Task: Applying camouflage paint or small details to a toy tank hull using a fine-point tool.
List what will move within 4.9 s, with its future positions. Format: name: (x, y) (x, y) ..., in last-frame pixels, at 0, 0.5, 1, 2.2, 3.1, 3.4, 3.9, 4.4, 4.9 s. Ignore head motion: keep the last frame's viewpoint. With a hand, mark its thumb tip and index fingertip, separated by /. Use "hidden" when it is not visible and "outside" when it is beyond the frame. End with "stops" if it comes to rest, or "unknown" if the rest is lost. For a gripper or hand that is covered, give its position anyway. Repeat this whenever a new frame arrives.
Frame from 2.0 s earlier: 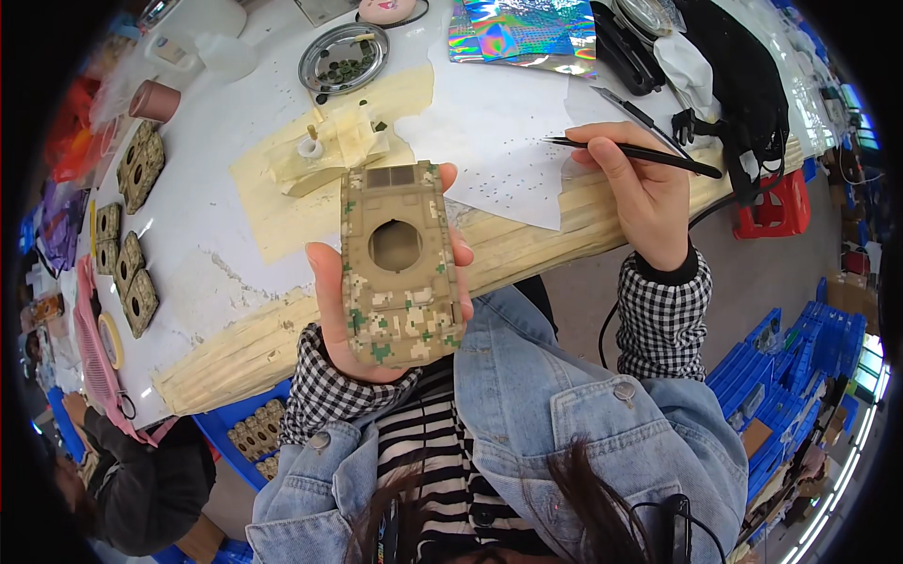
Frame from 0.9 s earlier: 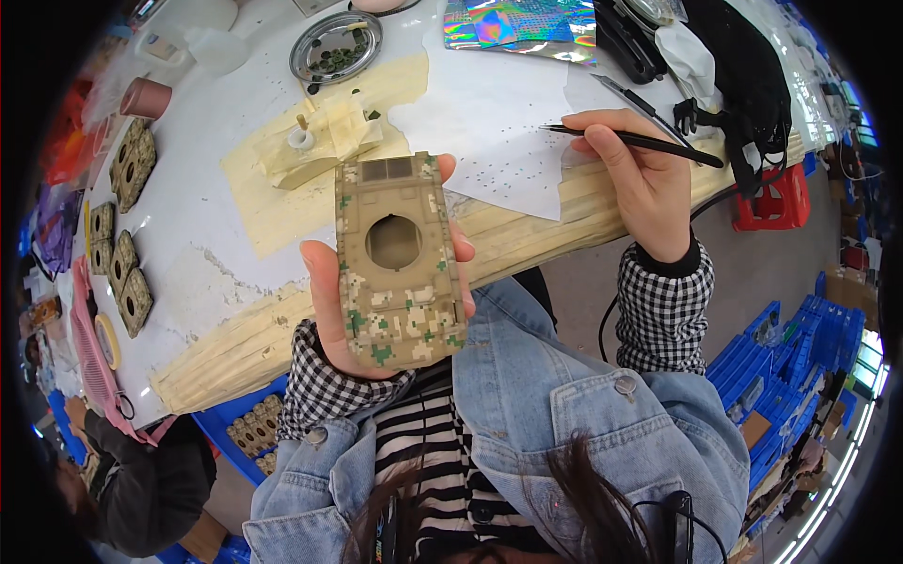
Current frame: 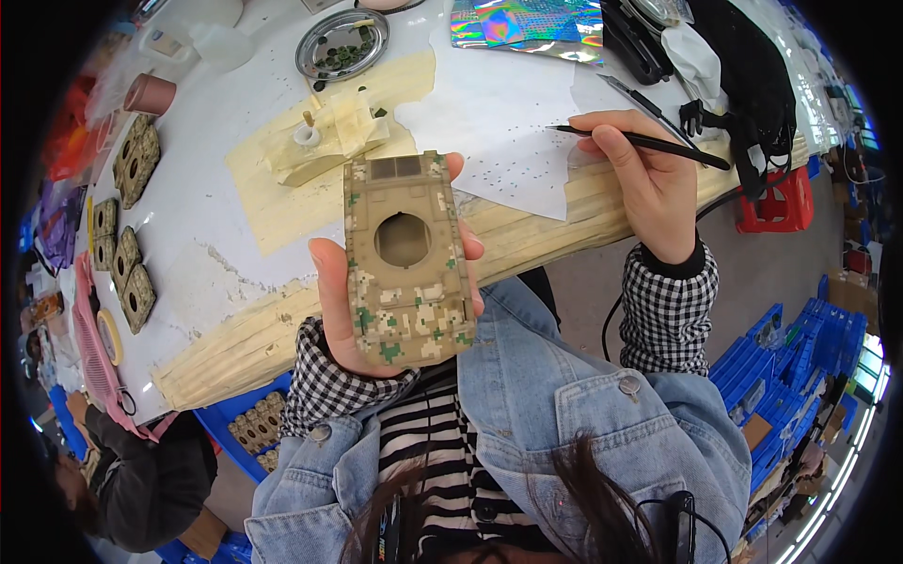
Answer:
camouflage toy tank hull: (406, 258) (409, 257) (408, 258) (414, 265) (420, 294) (432, 307) (431, 310) (427, 312) (421, 311)
black tweezers: (645, 141) (645, 141) (647, 142) (586, 259) (637, 187) (626, 150) (612, 151) (604, 149) (599, 144)
left hand: (288, 225)/(412, 147) (279, 233)/(416, 146) (284, 230)/(417, 147) (274, 239)/(430, 144) (290, 285)/(449, 168) (327, 332)/(444, 183) (343, 342)/(454, 210) (346, 348)/(452, 211) (334, 346)/(451, 203)
right hand: (602, 131)/(583, 122) (602, 131)/(583, 122) (604, 130)/(583, 122) (525, 244)/(520, 188) (625, 182)/(577, 166) (630, 130)/(563, 151) (614, 127)/(551, 149) (603, 125)/(536, 155) (602, 119)/(533, 148)

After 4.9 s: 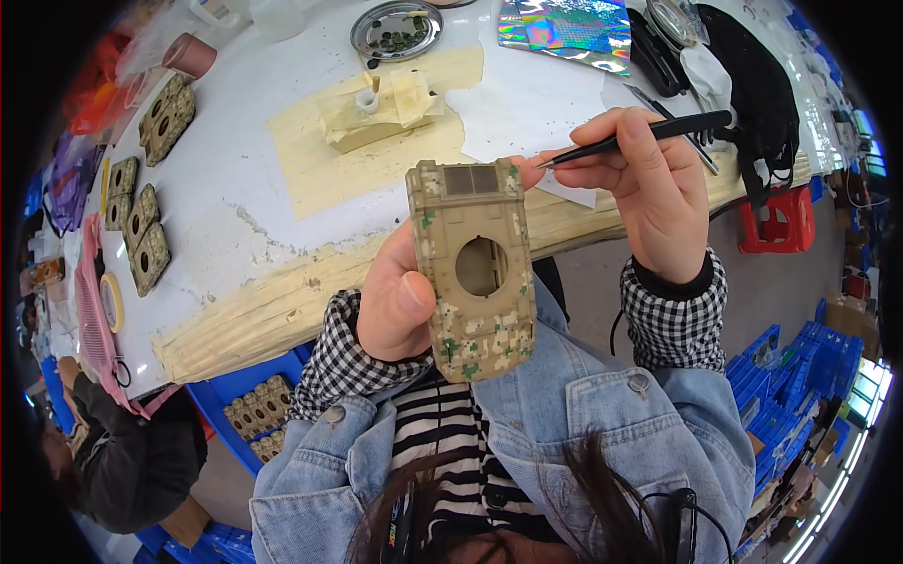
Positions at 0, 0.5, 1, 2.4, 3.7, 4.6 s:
camouflage toy tank hull: (474, 266) (469, 277) (464, 279) (460, 283) (432, 226) (445, 236)
black tweezers: (634, 137) (642, 140) (638, 140) (628, 137) (607, 246) (595, 223)
left hand: (399, 281)/(499, 178) (383, 297)/(493, 185) (378, 305)/(488, 198) (379, 315)/(483, 185) (351, 198)/(466, 178) (375, 200)/(484, 200)
right hand: (638, 115)/(576, 136) (644, 119)/(582, 136) (639, 124)/(577, 133) (638, 116)/(572, 127) (615, 243)/(515, 229) (570, 222)/(503, 236)

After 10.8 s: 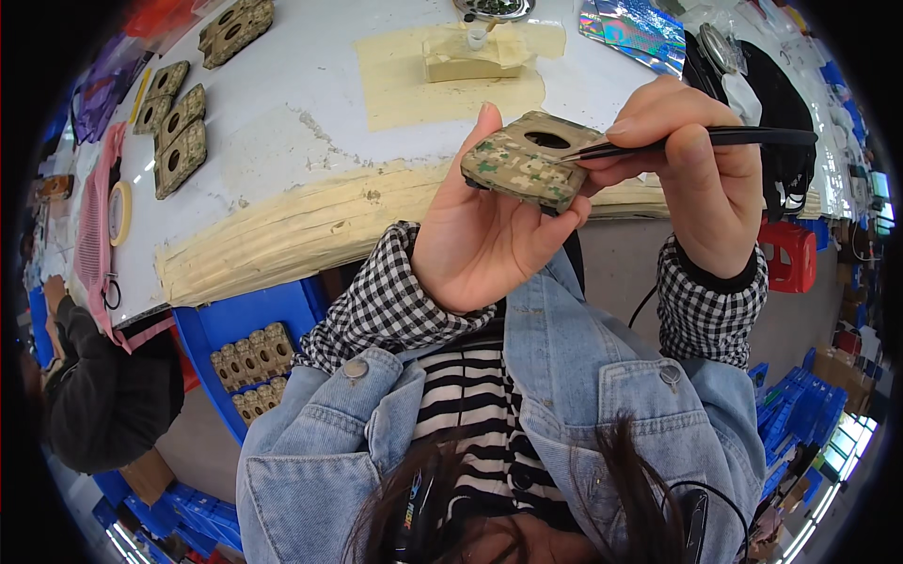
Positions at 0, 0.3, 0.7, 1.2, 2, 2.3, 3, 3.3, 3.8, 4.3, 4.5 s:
black tweezers: (687, 138) (688, 140) (689, 139) (691, 143) (687, 137) (685, 139) (684, 140) (691, 159) (700, 191) stops

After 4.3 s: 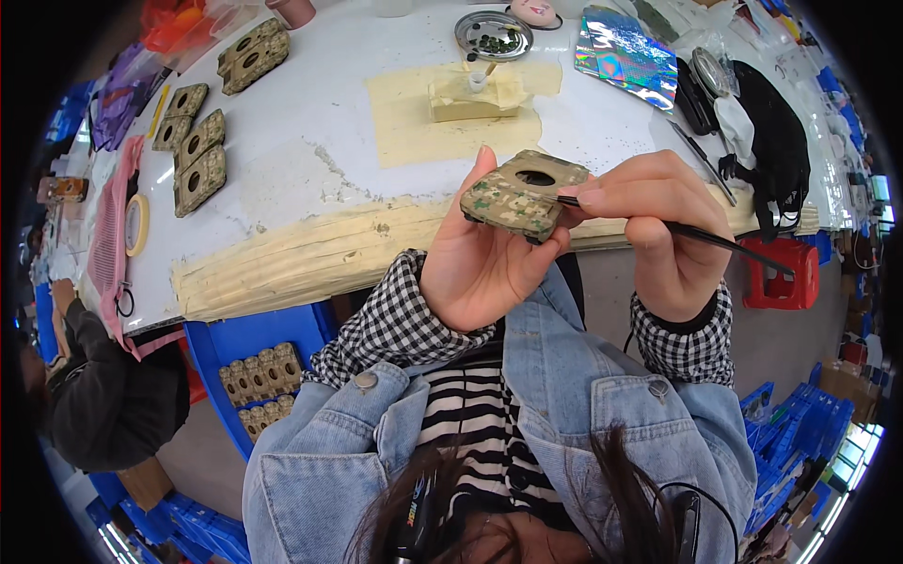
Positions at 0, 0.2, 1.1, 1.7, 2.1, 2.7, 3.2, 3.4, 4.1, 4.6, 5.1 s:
camouflage toy tank hull: (523, 193) (525, 193) (522, 194) (522, 194) (522, 195) (509, 190) (398, 190) (307, 132) (340, 120) stops
black tweezers: (672, 226) (673, 224) (670, 231) (670, 231) (670, 231) (674, 200) (705, 186) (686, 196) (654, 188) (651, 188) (645, 187)
left hand: (476, 155)/(566, 167) (477, 156)/(564, 167) (476, 158)/(565, 171) (475, 157)/(566, 167) (474, 156)/(566, 169) (451, 148)/(563, 161) (288, 169)/(427, 102) (234, 170)/(306, 88) (267, 141)/(330, 73) (269, 144)/(338, 74) (280, 140)/(338, 86)
right hand: (614, 227)/(596, 195) (612, 227)/(595, 197) (612, 238)/(593, 199) (615, 241)/(593, 198) (612, 239)/(594, 200) (706, 219)/(630, 149) (696, 139)/(664, 119) (679, 155)/(658, 138) (644, 160)/(632, 149) (635, 158)/(625, 149) (627, 155)/(618, 146)

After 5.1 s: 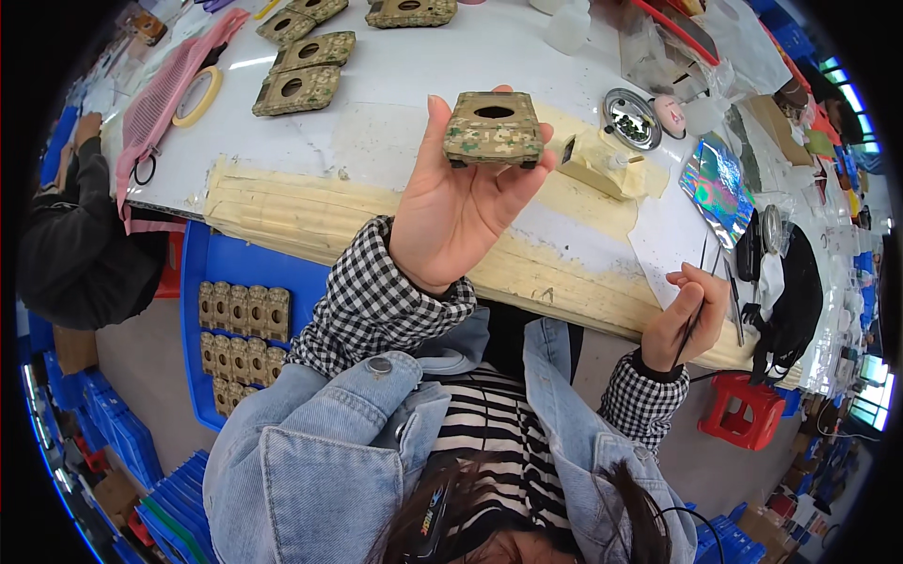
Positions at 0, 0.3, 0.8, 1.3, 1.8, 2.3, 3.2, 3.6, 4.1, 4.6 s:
camouflage toy tank hull: (492, 128) (495, 130) (505, 142) (532, 166) (534, 172) (534, 174) (534, 174) (530, 172) (231, 297) (292, 306)
black tweezers: (694, 309) (694, 309) (700, 312) (662, 302) (664, 287) (661, 287) (661, 285) (713, 287) (726, 284) (713, 289)
left hand: (425, 103)/(512, 92) (428, 106)/(520, 96) (426, 111)/(514, 92) (460, 118)/(544, 111) (465, 123)/(545, 113) (467, 126)/(545, 113) (470, 127)/(545, 114) (480, 138)/(536, 111) (213, 336)/(222, 239) (305, 302)/(274, 301)
right hand: (695, 279)/(688, 267) (697, 282)/(688, 268) (709, 322)/(704, 263) (619, 299)/(635, 247) (639, 279)/(625, 242) (630, 274)/(617, 240) (637, 273)/(620, 237) (730, 316)/(705, 238) (742, 294)/(719, 247) (732, 302)/(703, 250)

